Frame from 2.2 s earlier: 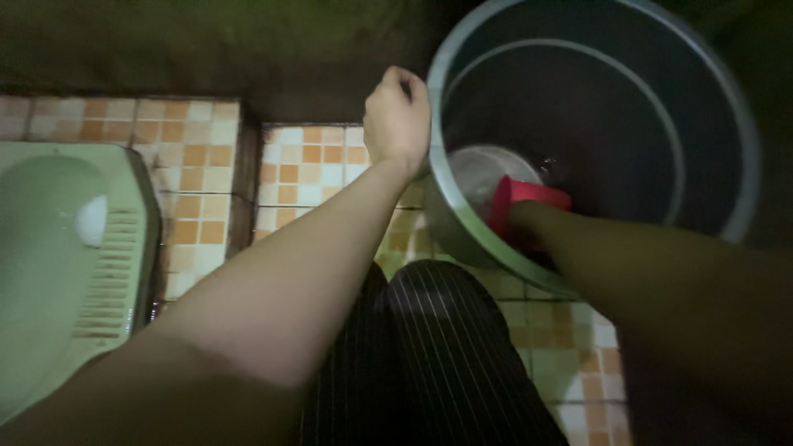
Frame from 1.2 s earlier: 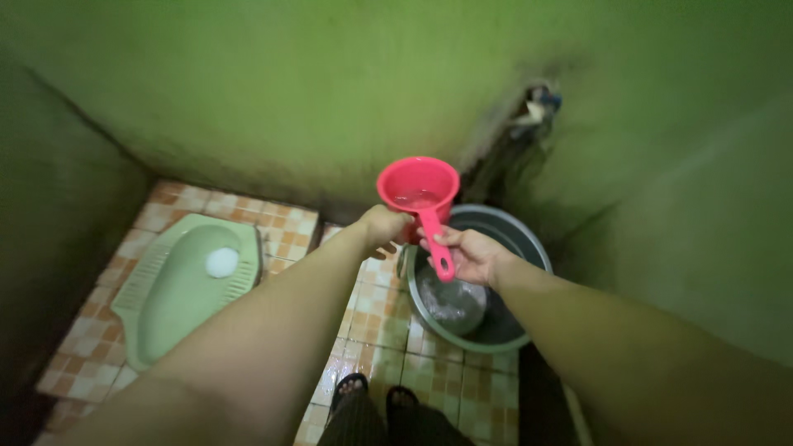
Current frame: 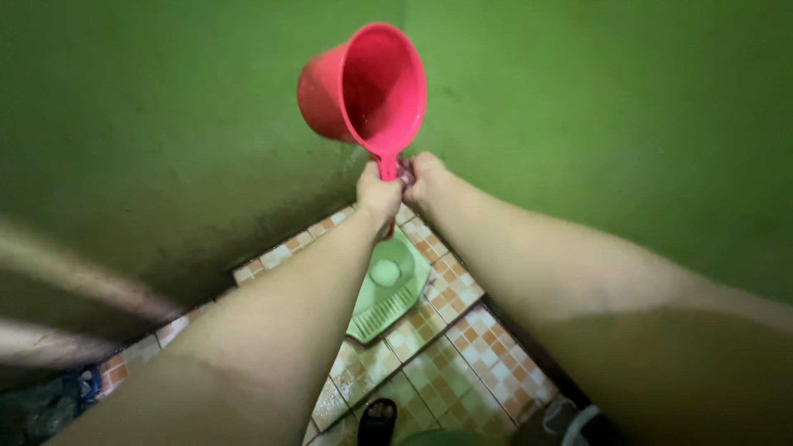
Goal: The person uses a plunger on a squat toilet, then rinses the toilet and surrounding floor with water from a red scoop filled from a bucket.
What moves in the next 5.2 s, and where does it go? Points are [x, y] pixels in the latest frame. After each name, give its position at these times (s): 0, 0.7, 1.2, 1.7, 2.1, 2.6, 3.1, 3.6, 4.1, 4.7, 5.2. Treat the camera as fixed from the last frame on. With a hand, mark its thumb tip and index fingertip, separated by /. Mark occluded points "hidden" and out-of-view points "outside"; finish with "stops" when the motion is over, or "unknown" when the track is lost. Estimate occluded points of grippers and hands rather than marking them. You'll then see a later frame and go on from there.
red plastic water scoop: [365, 93] [403, 46] [418, 51] [438, 58] [406, 76] [395, 130] [485, 301] outside [561, 428] [546, 374] [539, 398]
left hand: [406, 176]/[398, 163] [411, 111]/[403, 82] [418, 109]/[418, 102] [423, 126]/[428, 114] [418, 152]/[424, 147] [417, 211]/[417, 195] [493, 351]/[474, 344] outside/[554, 438] [561, 407]/[546, 411] [536, 336]/[531, 340] [535, 335]/[525, 337]
right hand: [410, 161]/[404, 159] [415, 101]/[405, 97] [427, 97]/[420, 92] [429, 103]/[424, 102] [453, 116]/[415, 134] [400, 162]/[395, 178] [481, 301]/[467, 314] outside [585, 405]/[576, 404] [559, 364]/[551, 360] [560, 346]/[550, 353]

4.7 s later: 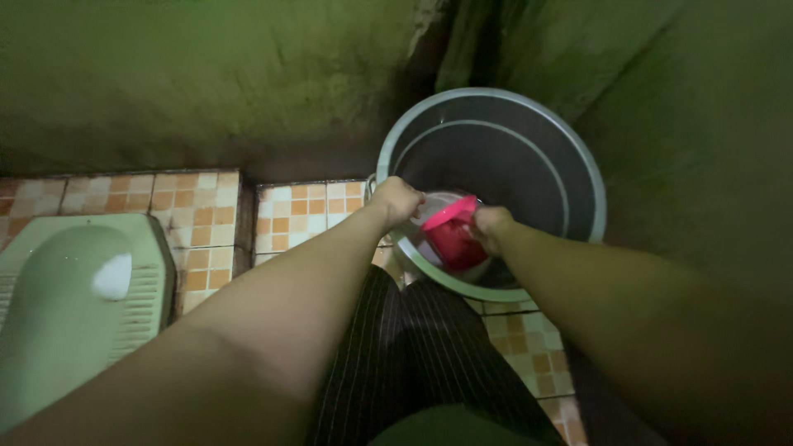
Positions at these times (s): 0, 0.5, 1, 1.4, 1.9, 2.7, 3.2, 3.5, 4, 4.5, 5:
red plastic water scoop: [454, 235] [427, 272] [427, 272] [427, 272] [427, 272] hidden hidden hidden hidden hidden hidden
left hand: [420, 197]/[419, 205] [401, 199]/[396, 207] [369, 221]/[358, 224] [270, 280]/[266, 284] outside outside outside outside outside outside outside
right hand: [473, 217]/[465, 216] [452, 198]/[446, 211] [402, 206]/[400, 217] [306, 256]/[314, 259] [73, 442]/[98, 428] outside unknown

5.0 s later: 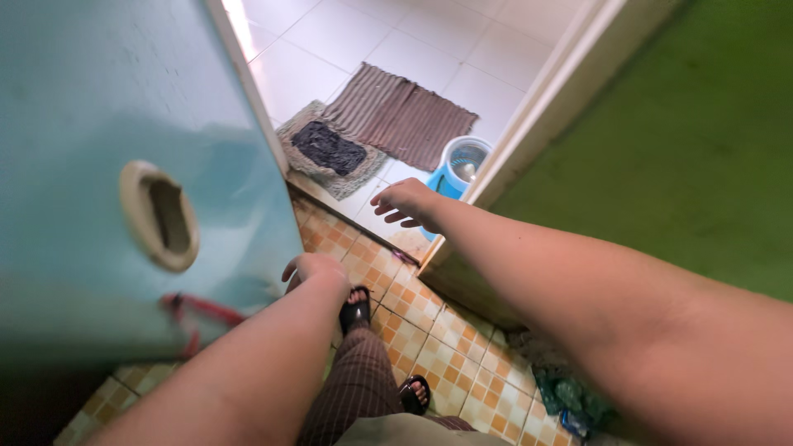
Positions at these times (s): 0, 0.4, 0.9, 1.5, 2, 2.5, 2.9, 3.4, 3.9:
teal bathroom door: [136, 186] [151, 39] [151, 39] [151, 39] [151, 39] hidden hidden hidden hidden
left hand: [328, 291]/[314, 286] [322, 229]/[318, 233] [322, 167]/[319, 170] [335, 91]/[327, 97] [336, 29]/[324, 39] outside outside outside outside
right hand: [380, 199]/[373, 203] [358, 169]/[358, 178] [361, 126]/[361, 133] [358, 86]/[363, 94] [366, 23]/[369, 37] outside outside outside outside

